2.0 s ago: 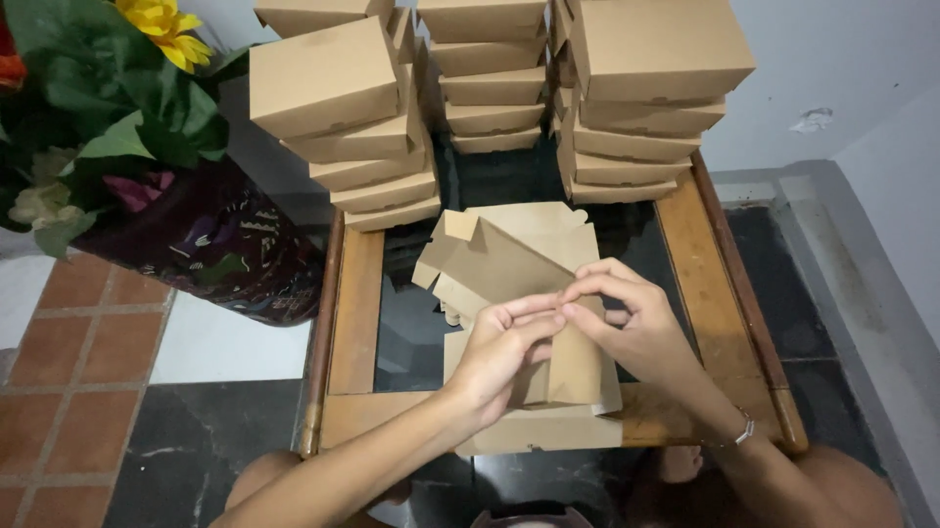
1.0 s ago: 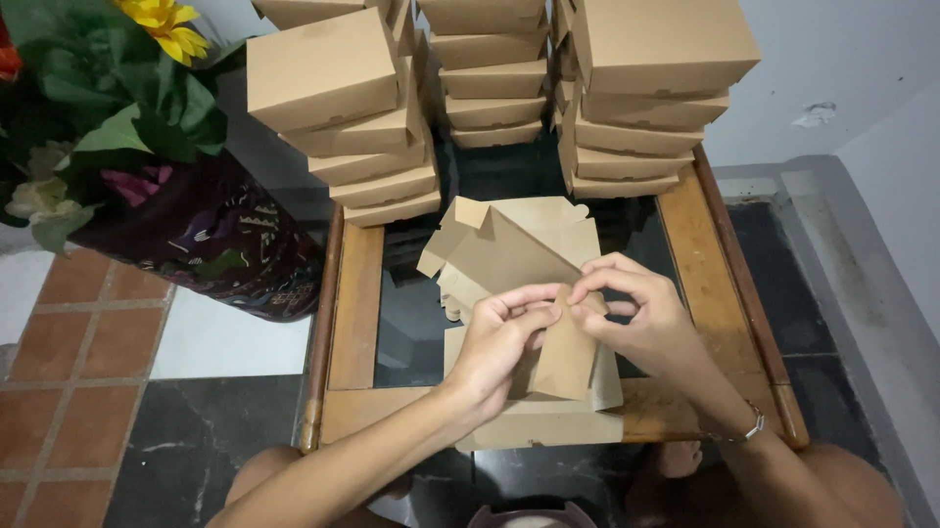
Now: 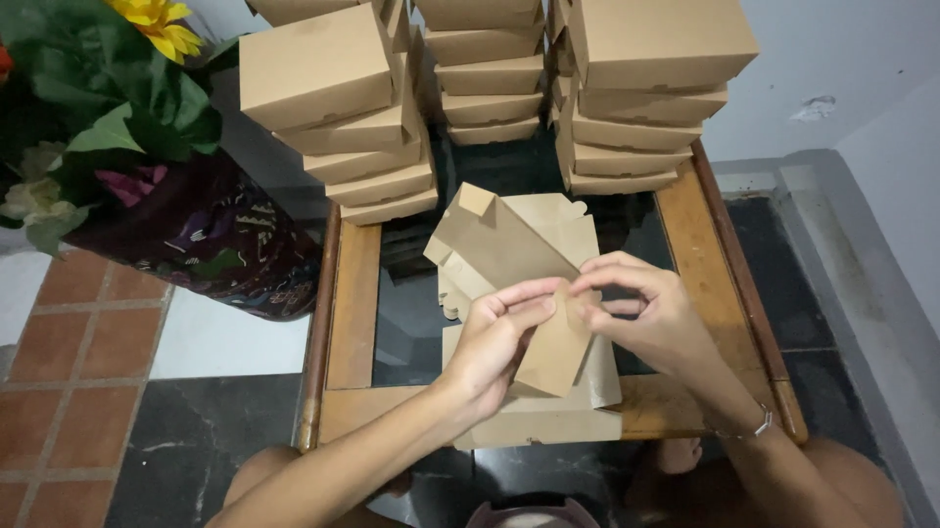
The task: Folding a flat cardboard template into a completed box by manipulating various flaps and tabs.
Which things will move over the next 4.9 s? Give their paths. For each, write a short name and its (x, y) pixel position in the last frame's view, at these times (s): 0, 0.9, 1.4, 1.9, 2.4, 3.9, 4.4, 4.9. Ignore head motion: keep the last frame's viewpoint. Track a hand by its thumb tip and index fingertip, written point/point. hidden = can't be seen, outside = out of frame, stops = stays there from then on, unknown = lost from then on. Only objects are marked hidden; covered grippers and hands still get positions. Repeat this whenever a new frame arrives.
partly folded brown cardboard box: (519, 283) (505, 282) (503, 284) (502, 288) (502, 288) (513, 325) (454, 293) (481, 284)
left hand: (552, 305)/(559, 286) (542, 288)/(545, 269) (564, 295)/(573, 284) (560, 290)/(570, 287) (546, 296)/(534, 328) (569, 320)/(572, 315) (532, 327)/(526, 335) (555, 333)/(532, 321)
right hand: (579, 311)/(572, 290) (568, 302)/(552, 278) (570, 305)/(560, 262) (576, 290)/(558, 267) (577, 297)/(562, 268) (566, 295)/(551, 288) (565, 305)/(554, 277) (541, 320)/(551, 288)

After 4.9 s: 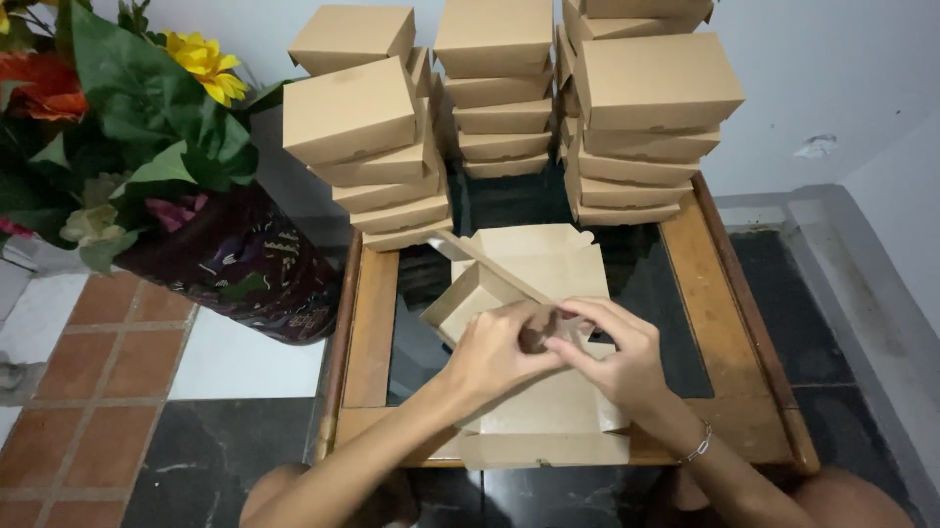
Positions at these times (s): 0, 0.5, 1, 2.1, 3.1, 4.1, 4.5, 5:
left hand: (562, 350)/(540, 339) (572, 339)/(549, 314) (543, 310)/(545, 311) (543, 320)/(552, 321) (554, 321)/(549, 311) (548, 329)/(548, 311) (543, 333)/(546, 318) (548, 323)/(552, 310)
right hand: (548, 338)/(558, 308) (559, 329)/(566, 313) (560, 318)/(566, 308) (562, 322)/(564, 310) (565, 322)/(569, 309) (570, 318)/(569, 313) (566, 321)/(564, 319) (562, 323)/(564, 318)

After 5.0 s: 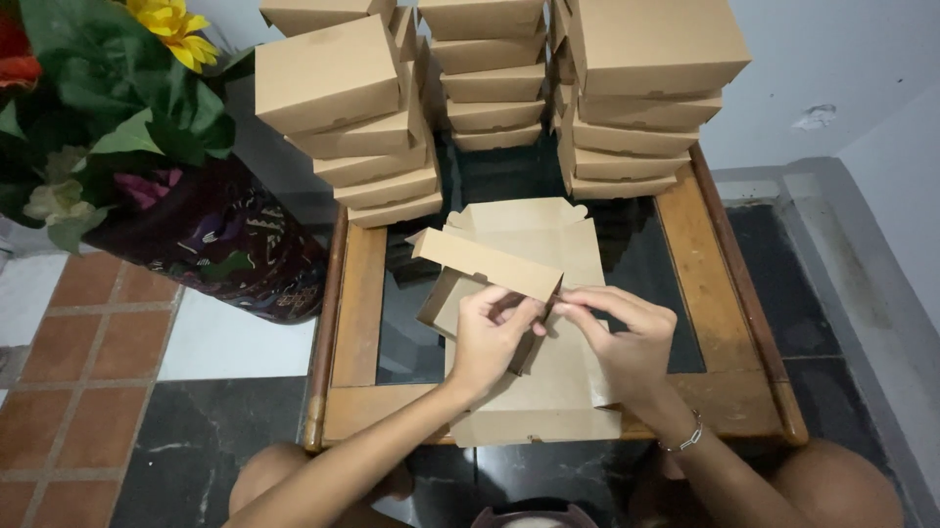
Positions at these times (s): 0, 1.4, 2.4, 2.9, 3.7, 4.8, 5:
partly folded brown cardboard box: (486, 293) (491, 272) (583, 350) (564, 290) (558, 300) stops
left hand: (543, 301)/(547, 288) (548, 305)/(550, 290) (590, 351)/(585, 290) (483, 268)/(491, 247) (473, 275)/(488, 269) (477, 275)/(485, 277) (476, 274)/(482, 279)
right hand: (557, 301)/(559, 296) (555, 298)/(558, 295) (572, 263)/(569, 251) (521, 289)/(518, 282) (492, 285)/(490, 277) (496, 297)/(488, 284) (506, 322)/(492, 303)

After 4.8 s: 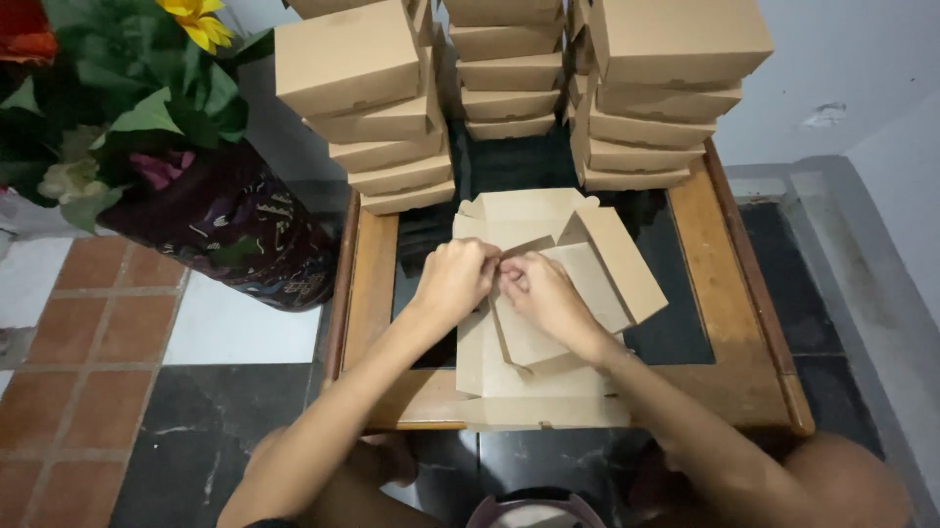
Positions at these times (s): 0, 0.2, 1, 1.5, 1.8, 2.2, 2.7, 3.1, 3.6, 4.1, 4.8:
partly folded brown cardboard box: (570, 289) (572, 290) (566, 286) (566, 287) (565, 289) (535, 255) (521, 271) (519, 270) (513, 264) stops
left hand: (489, 262)/(496, 265) (488, 262)/(493, 267) (504, 257)/(498, 251) (491, 266)/(493, 272) (488, 273)/(485, 274) (455, 266)/(453, 268) (544, 346)/(540, 325) (568, 352)/(548, 352) (552, 331)/(546, 336) (553, 314)/(544, 319) (558, 345)/(547, 341)
right hand: (507, 284)/(499, 271) (517, 309)/(504, 290) (522, 348)/(506, 334) (517, 352)/(505, 336) (529, 340)/(512, 333) (580, 320)/(562, 307) (596, 323)/(590, 312) (584, 329)/(579, 326) (574, 334)/(561, 328) (541, 359)/(530, 354) (566, 320)/(559, 312)

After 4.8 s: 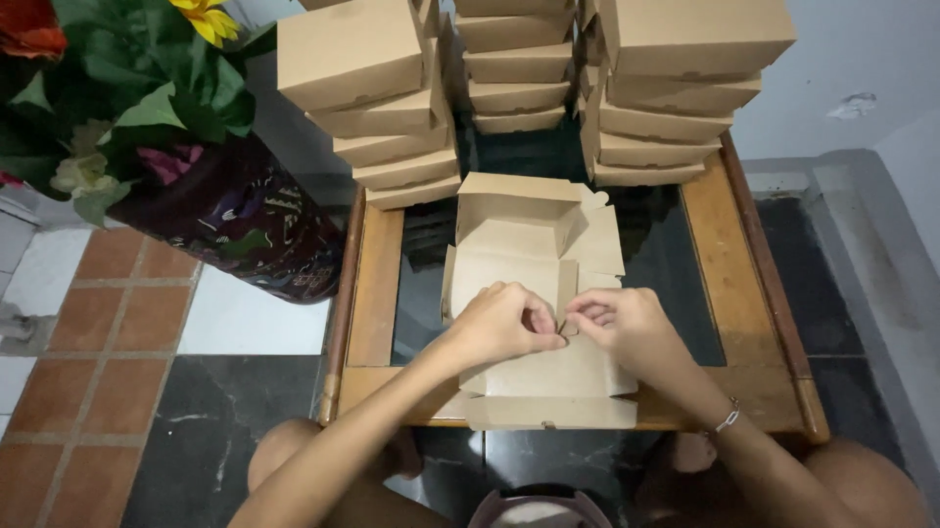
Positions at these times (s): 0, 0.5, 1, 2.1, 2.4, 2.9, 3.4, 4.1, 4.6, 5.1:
partly folded brown cardboard box: (513, 261) (511, 262) (506, 242) (521, 250) (523, 252) (522, 254) (521, 252) (518, 256) stops
left hand: (564, 346)/(553, 341) (556, 328)/(556, 332) (577, 304)/(575, 295) (575, 270)/(576, 257) (583, 272)/(581, 259) (577, 267)/(577, 256) (574, 265)/(584, 256) (594, 267)/(597, 254) stops
right hand: (573, 319)/(566, 311) (577, 325)/(584, 299) (590, 291)/(608, 276) (600, 244)/(592, 230) (605, 242)/(604, 237) (599, 250)/(594, 245) (594, 250)/(589, 247) (605, 248)/(601, 242) (599, 247)/(595, 242) (594, 256)/(588, 251)

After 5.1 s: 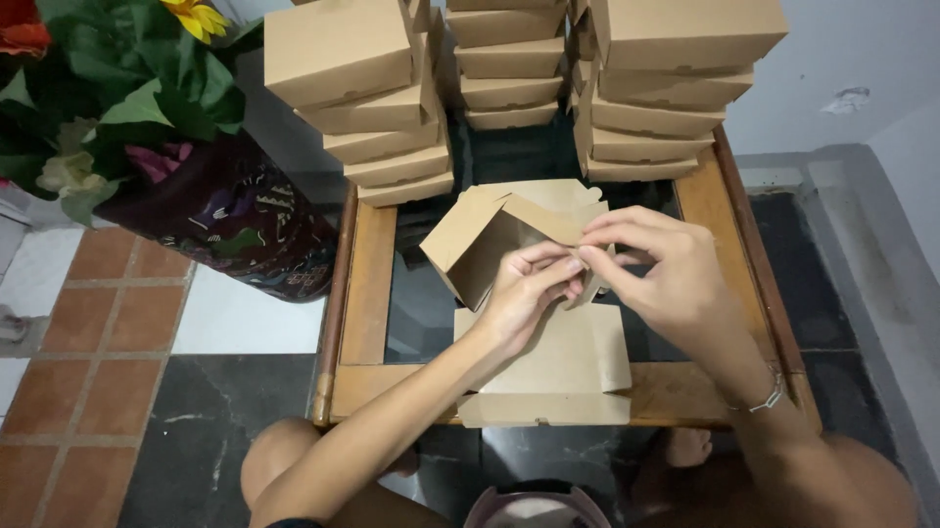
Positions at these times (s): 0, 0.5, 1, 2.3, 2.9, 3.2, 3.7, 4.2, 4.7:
partly folded brown cardboard box: (507, 252) (503, 250) (532, 319) (524, 326) (522, 326) (520, 327) (521, 324) (527, 322) (533, 292)
left hand: (580, 264)/(585, 253) (579, 250)/(580, 243) (517, 253)/(545, 246) (519, 263)/(523, 263) (521, 266)/(533, 256) (523, 264)/(531, 268) (525, 262)/(532, 261) (528, 263)/(531, 264) (425, 206)/(481, 180)
right hand: (587, 251)/(581, 246) (576, 263)/(572, 237) (579, 252)/(572, 250) (531, 261)/(538, 262) (534, 252)/(532, 256) (543, 253)/(549, 262) (544, 248)/(554, 258) (534, 254)/(535, 256) (570, 232)/(574, 240)

